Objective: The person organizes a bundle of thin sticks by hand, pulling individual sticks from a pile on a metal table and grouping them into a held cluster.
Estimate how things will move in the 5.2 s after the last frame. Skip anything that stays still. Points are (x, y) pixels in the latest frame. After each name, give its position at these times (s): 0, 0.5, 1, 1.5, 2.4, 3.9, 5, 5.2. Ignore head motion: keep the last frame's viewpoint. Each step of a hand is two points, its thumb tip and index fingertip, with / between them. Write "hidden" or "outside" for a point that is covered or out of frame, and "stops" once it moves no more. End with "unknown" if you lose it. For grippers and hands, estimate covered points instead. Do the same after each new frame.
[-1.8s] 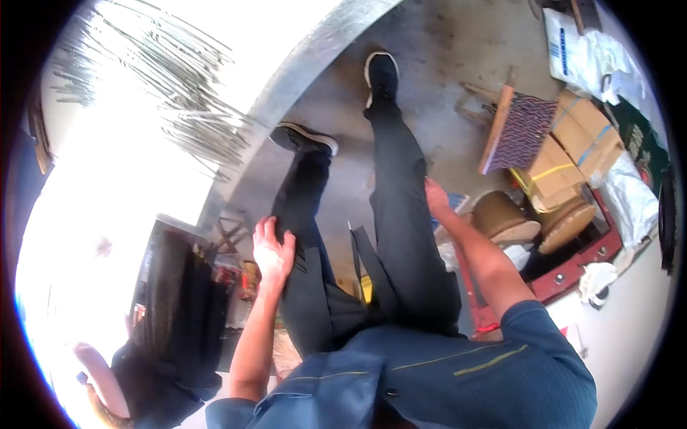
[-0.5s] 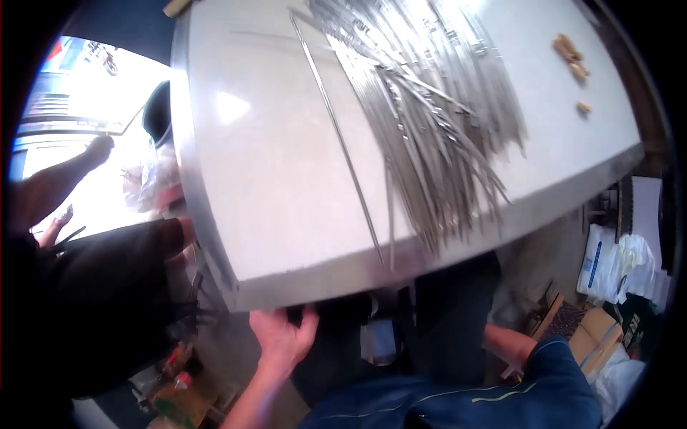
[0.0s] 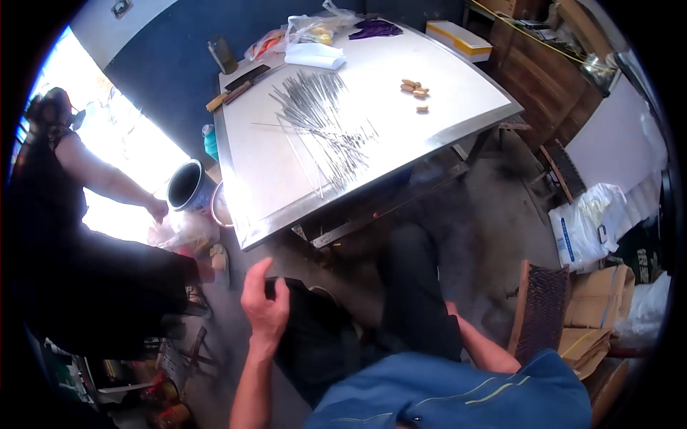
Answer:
bundle of thin metal skewers: hidden hidden hidden hidden hidden (339, 131) (325, 102) (270, 117)
left hand: (281, 281)/(270, 262) (295, 179)/(286, 163) (307, 153)/(295, 138) (309, 127)/(301, 118) (304, 125)/(299, 120) (295, 131)/(291, 127) (275, 125)/(279, 126) (267, 98)/(285, 103)
right hand: (428, 308)/(427, 307) (457, 235)/(453, 236) (419, 112)/(421, 85) (409, 83)/(411, 75) (337, 116)/(357, 110) (327, 123)/(342, 125) (334, 120)/(331, 121) (293, 137)/(287, 140)

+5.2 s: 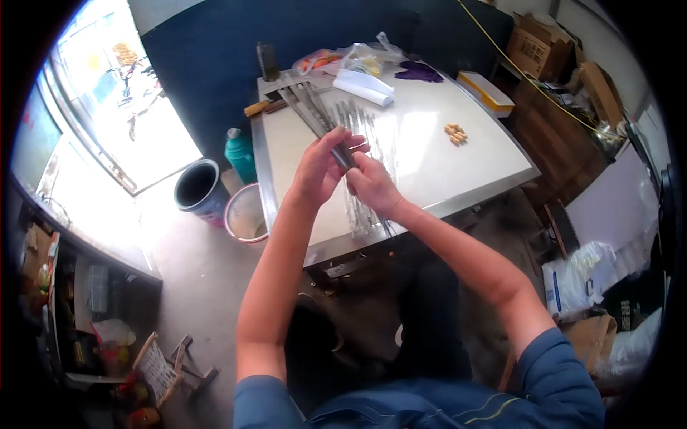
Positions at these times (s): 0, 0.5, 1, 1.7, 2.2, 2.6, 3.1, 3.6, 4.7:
bundle of thin metal skewers: (333, 145) (252, 123) (281, 150) (267, 203) (322, 264) (350, 318) (357, 308) (336, 316) (284, 339)
left hand: (336, 125)/(351, 135) (277, 110)/(283, 137) (316, 149)/(317, 167) (291, 193)/(316, 202) (339, 307)/(335, 290) (326, 331)/(320, 306) (350, 343)/(362, 344) (354, 346)/(351, 336) (313, 365)/(313, 362)
right hand: (352, 171)/(345, 172) (271, 179)/(274, 185) (289, 196)/(289, 196) (319, 251)/(323, 263) (383, 297)/(390, 309) (396, 322)/(408, 318) (407, 248)/(396, 260) (351, 290)/(348, 293) (304, 297)/(304, 302)

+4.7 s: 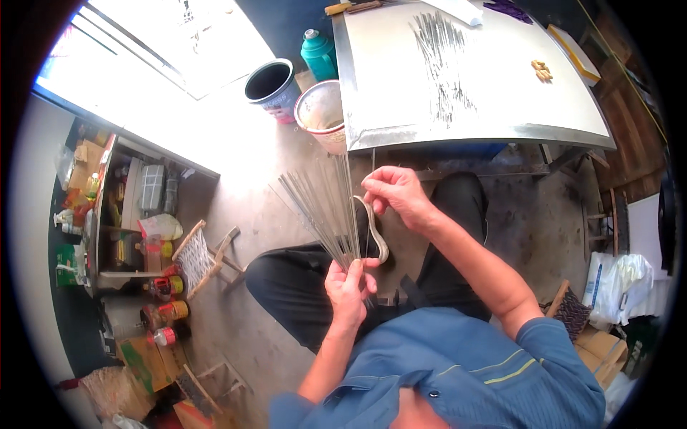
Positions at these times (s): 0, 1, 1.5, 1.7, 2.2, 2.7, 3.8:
bundle of thin metal skewers: (336, 225) (352, 215) (365, 225) stops
left hand: (358, 260)/(359, 258) (363, 251)/(368, 250) (371, 260)/(377, 257) stops
right hand: (368, 182)/(367, 187) (397, 192)/(396, 196) (385, 198)/(385, 203) (384, 196)/(384, 202) (386, 196)/(384, 202) (387, 197)/(388, 193) (386, 195)/(386, 197)

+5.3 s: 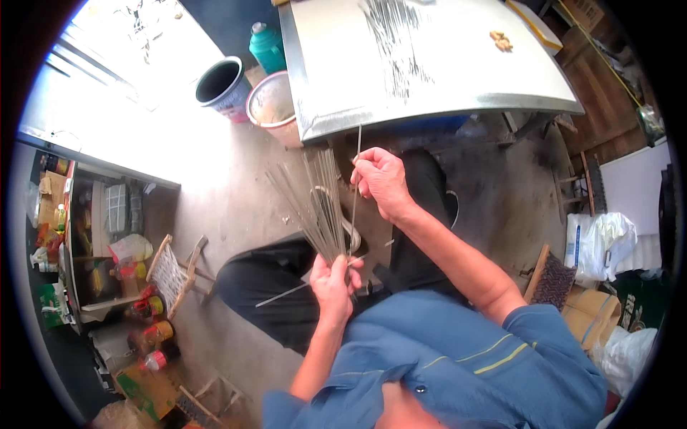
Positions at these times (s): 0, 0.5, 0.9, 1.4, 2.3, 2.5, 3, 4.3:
bundle of thin metal skewers: (324, 220) (306, 232) (314, 223) (312, 225) (317, 223) (318, 222) (323, 223) (330, 220)
single thin metal skewer: (355, 188) (361, 122) (361, 100) (331, 59) (315, 6) (325, 3) (325, 3) hidden
left hand: (343, 256)/(344, 249) (331, 262)/(333, 258) (335, 258)/(336, 256) (335, 258)/(336, 252) (340, 260)/(344, 259) (341, 261)/(345, 260) (344, 269)/(344, 263) (355, 265)/(353, 253)
right hand: (358, 161)/(356, 164) (358, 62)/(354, 64) (353, 46)/(354, 48) (335, 32)/(336, 32) (357, 11)/(355, 10) (370, 27)/(369, 28) (415, 31)/(408, 30) (350, 168)/(355, 171)

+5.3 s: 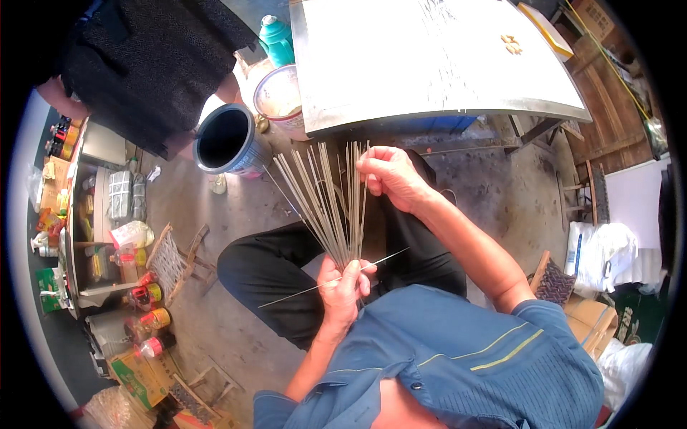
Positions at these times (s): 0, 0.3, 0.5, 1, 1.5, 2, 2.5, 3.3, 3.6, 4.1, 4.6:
bundle of thin metal skewers: (333, 214) (334, 215) (335, 215) (337, 215) (336, 215) (335, 215) (334, 218) (348, 219) (353, 213) (353, 206) (349, 202)
left hand: (355, 261)/(354, 253) (355, 262)/(354, 253) (357, 262)/(354, 251) (358, 263)/(355, 250) (358, 262)/(356, 251) (357, 261)/(355, 253) (358, 264)/(355, 255) (366, 266)/(365, 254) (369, 261)/(369, 251) (371, 253)/(370, 247) (368, 248)/(365, 242)
right hand: (360, 163)/(363, 167) (363, 164)/(367, 168) (366, 165)/(367, 165) (361, 168)/(364, 172) (360, 168)/(366, 172) (360, 168)/(365, 172) (358, 170)/(363, 174) (376, 152)/(385, 155) (391, 135)/(397, 137) (402, 130)/(403, 134) (378, 153)/(382, 158)

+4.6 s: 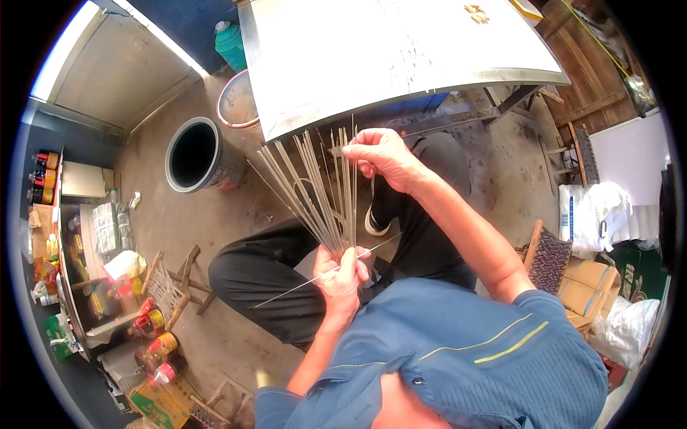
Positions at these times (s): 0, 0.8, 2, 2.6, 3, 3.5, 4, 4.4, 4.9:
bundle of thin metal skewers: (325, 204) (317, 210) (287, 213) (261, 205) (238, 208) (253, 215) (276, 205) (285, 204) (312, 218)
single thin metal skewer: (354, 182) (346, 187) (314, 191) (313, 274) (334, 253) (266, 100) (273, 17) (255, 10) (255, 10)
left hand: (352, 248)/(348, 243) (345, 255)/(340, 247) (323, 249)/(319, 242) (305, 237)/(306, 232) (281, 235)/(284, 230) (291, 259)/(294, 248) (303, 252)/(312, 242) (318, 250)/(322, 237) (341, 264)/(342, 253)
right hand: (348, 148)/(353, 152) (336, 128)/(342, 130) (354, 73)/(352, 74) (341, 181)/(342, 185) (355, 162)/(356, 165) (362, 31)/(361, 35) outside (320, 102)/(322, 112) (323, 143)/(323, 145)

